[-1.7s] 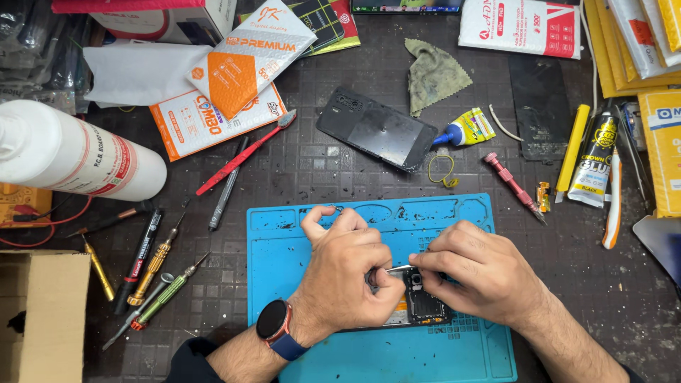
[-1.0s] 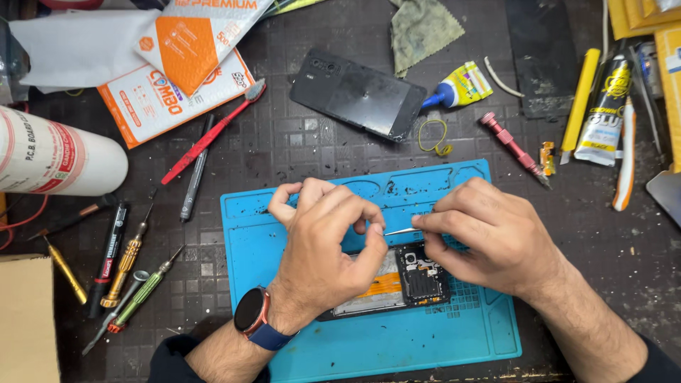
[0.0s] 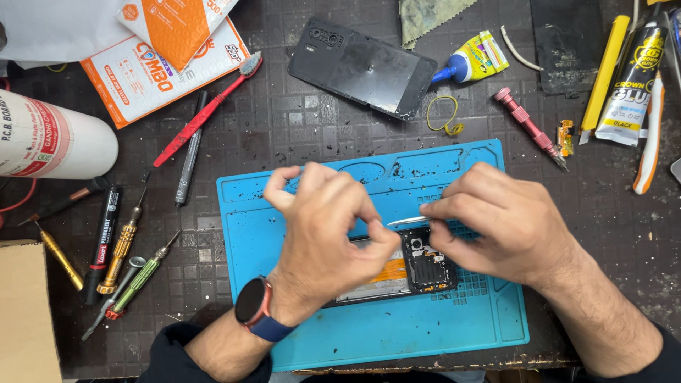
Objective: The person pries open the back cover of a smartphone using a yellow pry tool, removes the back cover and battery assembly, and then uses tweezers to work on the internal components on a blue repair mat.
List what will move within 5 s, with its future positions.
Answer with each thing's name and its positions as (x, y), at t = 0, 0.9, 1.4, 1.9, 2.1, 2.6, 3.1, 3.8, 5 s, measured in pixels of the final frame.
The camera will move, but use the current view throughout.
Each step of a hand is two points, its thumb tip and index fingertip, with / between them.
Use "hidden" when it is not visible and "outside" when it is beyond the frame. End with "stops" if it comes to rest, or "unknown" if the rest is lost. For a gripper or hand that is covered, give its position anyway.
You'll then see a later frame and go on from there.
metal tweezers: (419, 219) (469, 169) (458, 176) (453, 176) (451, 176) (443, 183) (439, 186) (444, 186) (441, 191)
left hand: (377, 225)/(362, 229) (339, 180)/(330, 168) (397, 236)/(385, 234) (391, 232)/(381, 232) (393, 233)/(384, 232) (393, 232)/(382, 230) (384, 230)/(376, 239) (391, 229)/(377, 222) (379, 219)/(376, 216)
right hand: (439, 221)/(433, 210) (462, 171)/(463, 157) (452, 180)/(456, 167) (446, 179)/(449, 168) (443, 180)/(447, 169) (437, 189)/(442, 178) (433, 192)/(438, 181) (436, 191)/(441, 179) (430, 197)/(436, 186)

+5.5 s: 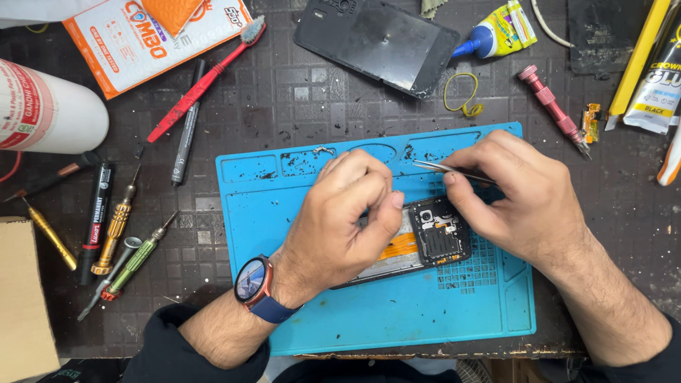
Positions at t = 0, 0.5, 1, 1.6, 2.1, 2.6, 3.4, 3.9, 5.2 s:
metal tweezers: (460, 172) (493, 160) (504, 151) (514, 138) (514, 77) (508, 120) (493, 173) (493, 168) (542, 110)
left hand: (400, 202)/(374, 212) (413, 209)/(382, 222) (412, 218)/(378, 229) (426, 254)/(393, 243) (404, 284)/(390, 191) (395, 284)/(390, 208) (398, 285)/(391, 211) (395, 283)/(392, 207) (397, 270)/(404, 194)
right hand: (453, 178)/(458, 166) (479, 156)/(484, 146) (487, 143)/(491, 133) (526, 121)/(519, 119) (538, 107)/(532, 108) (470, 170)/(466, 153) (443, 201)/(453, 185) (436, 201)/(451, 184) (518, 159)/(506, 162)

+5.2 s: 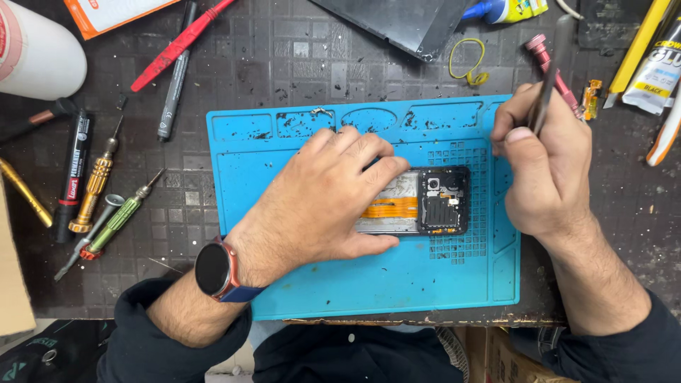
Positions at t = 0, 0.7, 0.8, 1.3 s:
metal tweezers: (547, 85) (450, 137) (433, 147) (462, 115)
opened smartphone with orange flex cable: (389, 202) (392, 192) (392, 191) (391, 178)
left hand: (389, 243)/(401, 166) (152, 349)/(120, 311) (75, 368)/(60, 347) (103, 281)/(114, 245)
right hand: (518, 135)/(505, 138) (428, 193)/(453, 140) (418, 201)/(443, 145) (436, 153)/(457, 130)

